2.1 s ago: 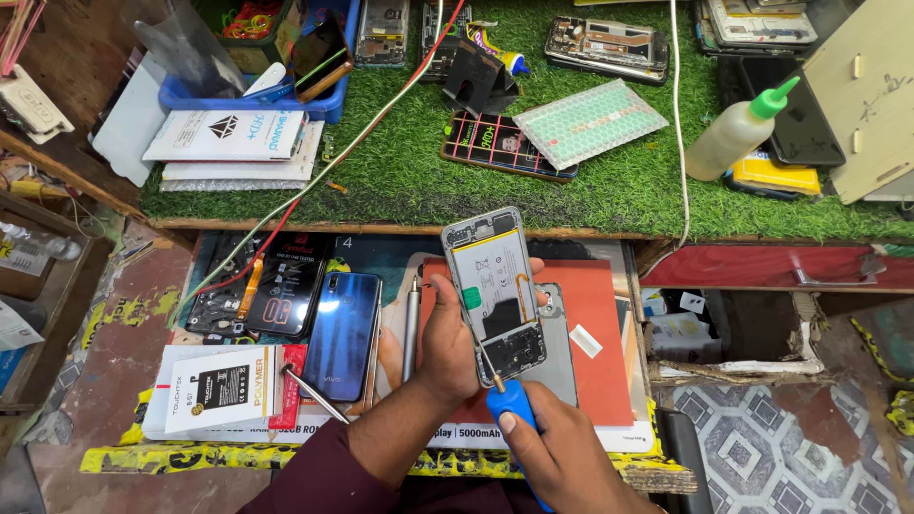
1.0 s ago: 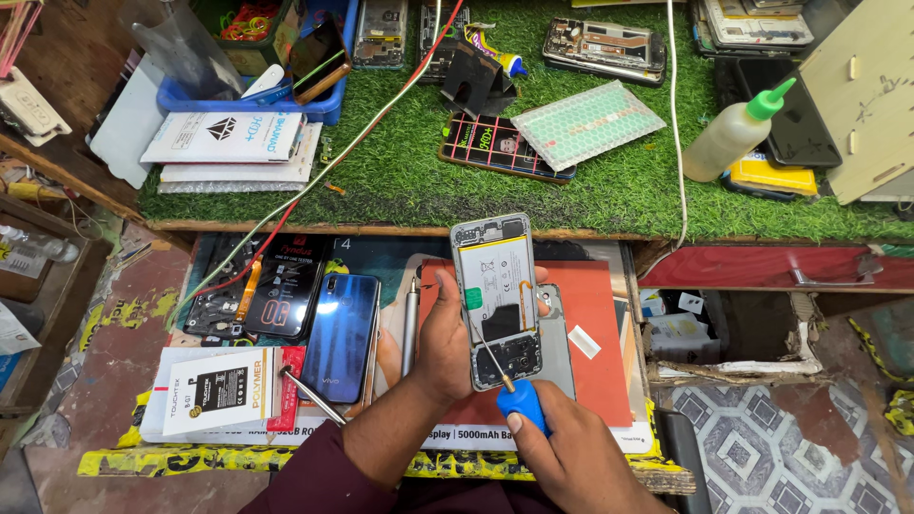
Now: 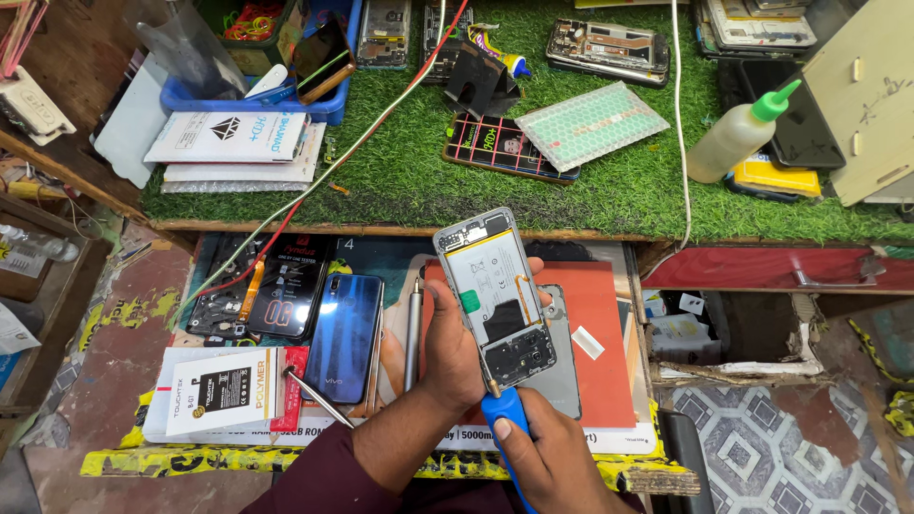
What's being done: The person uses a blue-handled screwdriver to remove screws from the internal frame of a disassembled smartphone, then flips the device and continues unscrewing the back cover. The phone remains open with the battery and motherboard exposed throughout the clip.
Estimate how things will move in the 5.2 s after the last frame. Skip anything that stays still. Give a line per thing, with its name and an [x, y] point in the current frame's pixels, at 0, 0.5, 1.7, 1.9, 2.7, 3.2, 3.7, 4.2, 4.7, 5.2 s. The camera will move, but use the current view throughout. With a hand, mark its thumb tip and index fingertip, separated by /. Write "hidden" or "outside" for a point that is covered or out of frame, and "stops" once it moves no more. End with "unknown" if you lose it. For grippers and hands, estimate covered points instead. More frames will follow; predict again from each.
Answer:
opened smartphone with exposed battery: [496, 297] [496, 297] [508, 302] [502, 300] [498, 300] [516, 306] [538, 323] [542, 357] [542, 357] [543, 368]
blue-handled screwdriver: [510, 428] [509, 430] [521, 411] [516, 418] [513, 422] [527, 403] [582, 389] [589, 409] stops
left hand: [425, 282]/[526, 258] [424, 284]/[531, 261] [445, 286]/[541, 268] [441, 293]/[529, 263] [434, 294]/[532, 265] [457, 297]/[542, 274] [489, 282]/[548, 294] [510, 284]/[508, 282] [489, 280]/[505, 248] [488, 306]/[499, 285]
right hand: [504, 422]/[501, 405] [502, 424]/[501, 411] [516, 413]/[515, 388] [509, 417]/[511, 391] [507, 423]/[509, 401] [520, 403]/[522, 374] [582, 357]/[566, 322] [571, 373]/[558, 378] [573, 371]/[558, 379] [571, 375]/[557, 391]

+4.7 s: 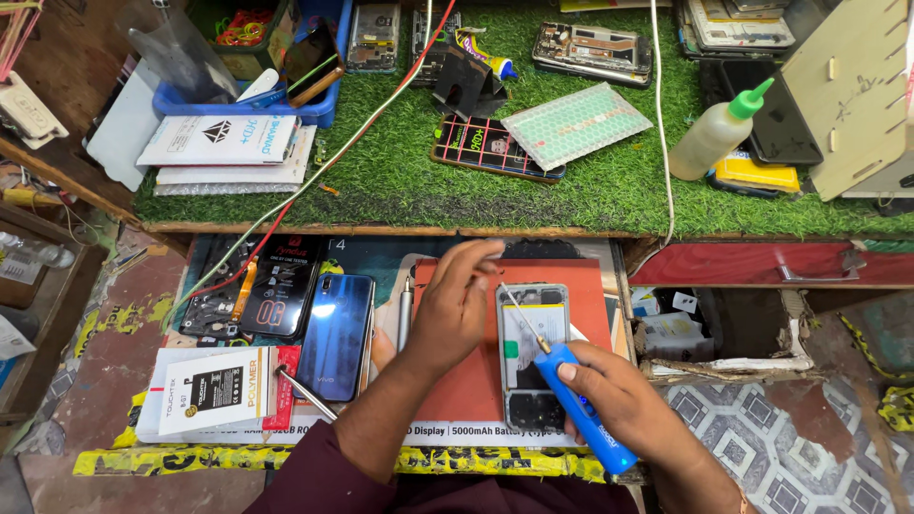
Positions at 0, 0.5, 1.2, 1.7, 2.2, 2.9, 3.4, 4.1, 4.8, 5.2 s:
opened smartphone with exposed battery: [534, 357] [536, 366] [546, 333] [539, 287] [521, 267] [510, 264] [501, 258] [493, 251] [508, 261] [484, 254]
blue-handled screwdriver: [583, 405] [586, 410] [596, 391] [621, 380] [523, 450] [516, 448] [517, 451] [517, 455] [533, 447] [507, 457]
left hand: [481, 280]/[496, 248] [481, 306]/[491, 285] [506, 296]/[529, 312] [475, 273]/[553, 277] [465, 269]/[546, 259] [449, 271]/[538, 254] [426, 266]/[525, 247] [411, 262]/[515, 243] [413, 254]/[525, 254] [405, 265]/[505, 242]
right hand: [565, 368]/[551, 377] [563, 372]/[550, 389] [611, 337]/[561, 350] [663, 353]/[613, 334] [519, 422]/[499, 420] [511, 420]/[490, 415] [508, 430]/[497, 439] [510, 438]/[498, 442] [518, 446]/[517, 446] [500, 444]/[489, 445]

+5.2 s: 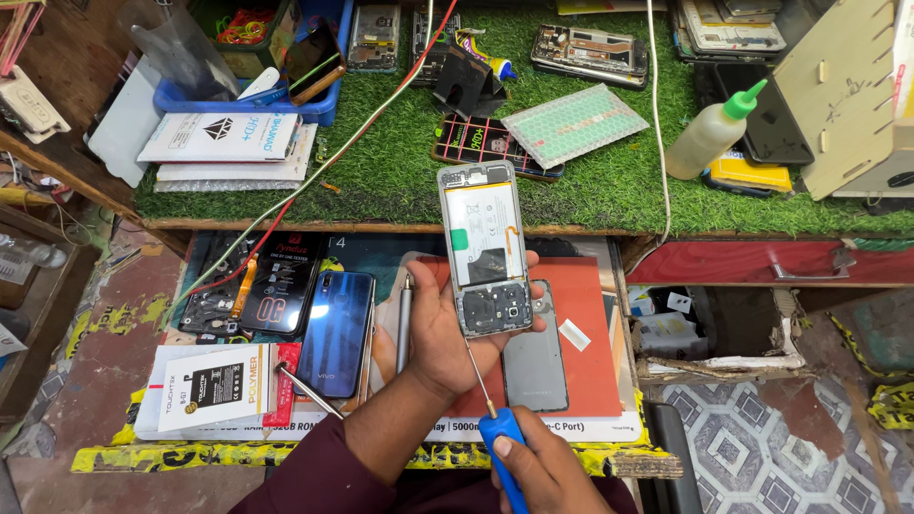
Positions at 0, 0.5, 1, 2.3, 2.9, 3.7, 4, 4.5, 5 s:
opened smartphone with exposed battery: [486, 250] [484, 250] [496, 257] [588, 311] [554, 295] [560, 299] [560, 301] [562, 304] [550, 291]
blue-handled screwdriver: [507, 453] [498, 450] [500, 442] [645, 359] [534, 435] [524, 435] stops
left hand: [407, 261]/[506, 239] [413, 264]/[507, 236] [423, 267]/[526, 248] [502, 276]/[561, 267] [441, 265]/[505, 273] [450, 268]/[515, 278] [450, 266]/[515, 277] [451, 269]/[518, 282] [433, 259]/[498, 270]
right hand: [501, 439]/[489, 441] [495, 433]/[480, 436] [492, 417]/[481, 423] [690, 324]/[634, 310] [524, 423]/[514, 407] [513, 415]/[501, 399] [514, 419]/[503, 404] [510, 415]/[502, 406] [510, 426]/[509, 427]

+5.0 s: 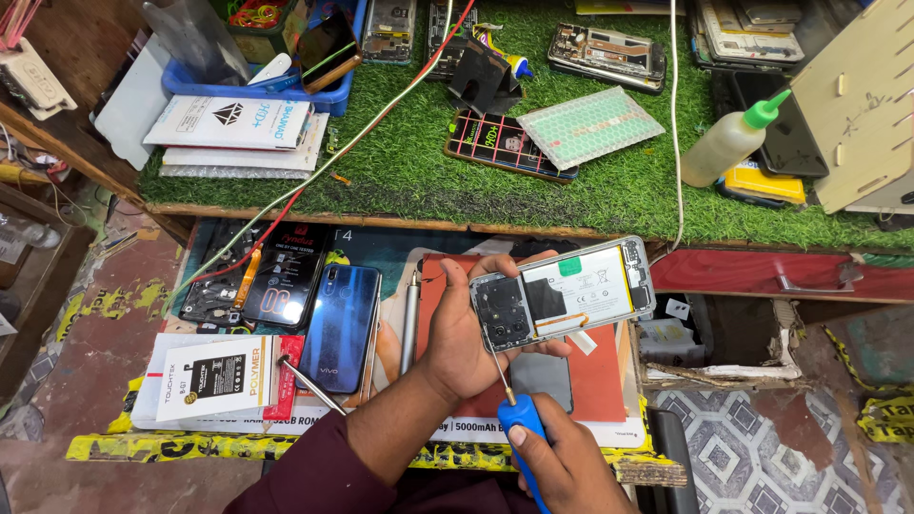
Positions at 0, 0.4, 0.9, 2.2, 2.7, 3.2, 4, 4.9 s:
opened smartphone with exposed battery: [563, 294] [567, 300] [558, 292] [547, 283] [543, 285] [546, 285] [542, 272] [552, 291]
blue-handled screwdriver: [526, 441] [524, 437] [525, 439] [526, 434] [536, 433] [519, 439] [523, 443] [511, 427]
left hand: [444, 257]/[511, 270] [450, 258]/[517, 277] [439, 255]/[506, 267] [415, 247]/[493, 261] [409, 243]/[488, 258] [413, 252]/[493, 262] [400, 246]/[478, 260] [419, 257]/[491, 281]
right hand: [514, 428]/[511, 428] [510, 423]/[504, 418] [516, 430]/[507, 421] [517, 438]/[515, 418] [527, 441]/[531, 419] [507, 430]/[507, 435] [514, 437]/[505, 429] [499, 418]/[501, 402]

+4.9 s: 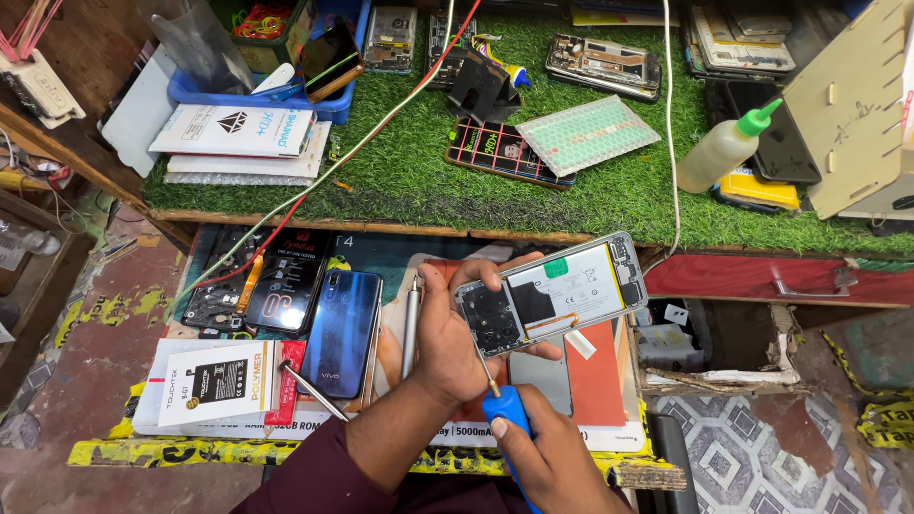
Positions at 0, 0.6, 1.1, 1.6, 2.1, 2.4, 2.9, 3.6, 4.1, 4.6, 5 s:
opened smartphone with exposed battery: [551, 294] [557, 303] [555, 300] [561, 305] [561, 305] [557, 299] [551, 299] [547, 325] [528, 331] [510, 351] [513, 356]
blue-handled screwdriver: [511, 431] [513, 427] [514, 427] [514, 427] [514, 427] [513, 427] [513, 427] [616, 378] [590, 383] [575, 358] [567, 377]
left hand: [420, 262]/[491, 285] [432, 263]/[504, 291] [433, 263]/[502, 287] [444, 268]/[509, 294] [436, 265]/[506, 290] [435, 267]/[503, 288] [429, 263]/[504, 283] [486, 267]/[515, 259] [452, 272]/[507, 266] [467, 265]/[534, 264] [474, 266]/[541, 270]
right hand: [499, 422]/[501, 406] [501, 415]/[495, 389] [502, 412]/[500, 397] [502, 411]/[499, 391] [502, 412]/[498, 399] [502, 411]/[496, 397] [502, 415]/[497, 404] [613, 336]/[587, 334] [603, 328]/[560, 347] [566, 362]/[574, 336] [555, 384]/[566, 338]

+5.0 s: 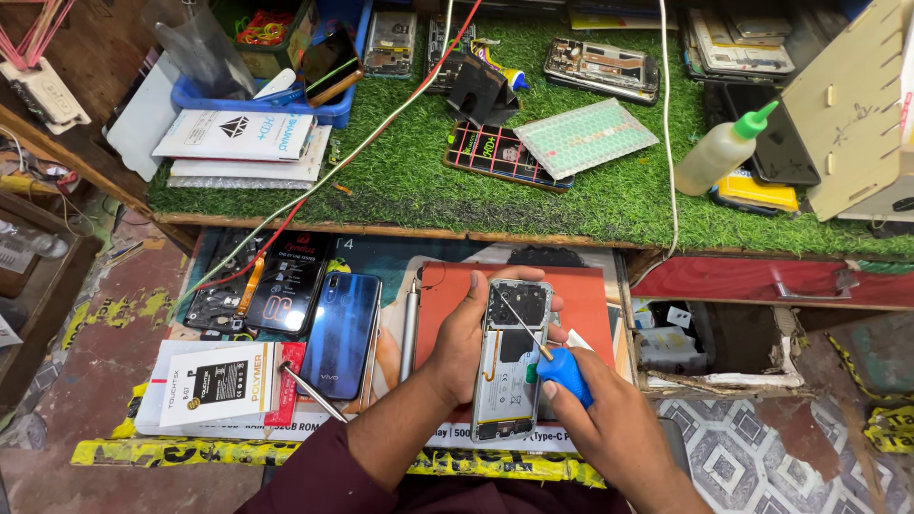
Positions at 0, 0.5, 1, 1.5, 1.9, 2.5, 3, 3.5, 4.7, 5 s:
opened smartphone with exposed battery: [511, 358] [510, 360] [509, 361] [512, 358] [511, 357] [509, 357] [502, 345] [495, 335] [491, 333] [487, 328]
blue-handled screwdriver: [566, 380] [565, 385] [565, 389] [546, 398] [541, 396] [539, 399] [532, 409] [521, 421] [513, 428] [515, 430]
left hand: [472, 269]/[539, 272] [474, 269]/[540, 279] [476, 269]/[543, 285] [468, 267]/[534, 275] [467, 268]/[532, 274] [466, 266]/[532, 275] [446, 260]/[514, 262] [440, 258]/[496, 254] [432, 265]/[483, 259] [428, 261]/[477, 254]
right hand: [553, 386]/[564, 341] [552, 390]/[563, 358] [550, 395]/[565, 349] [536, 401]/[543, 377] [531, 399]/[538, 374] [530, 406]/[535, 382] [522, 416]/[531, 393] [511, 427]/[521, 408] [505, 433]/[512, 404] [508, 437]/[514, 407]

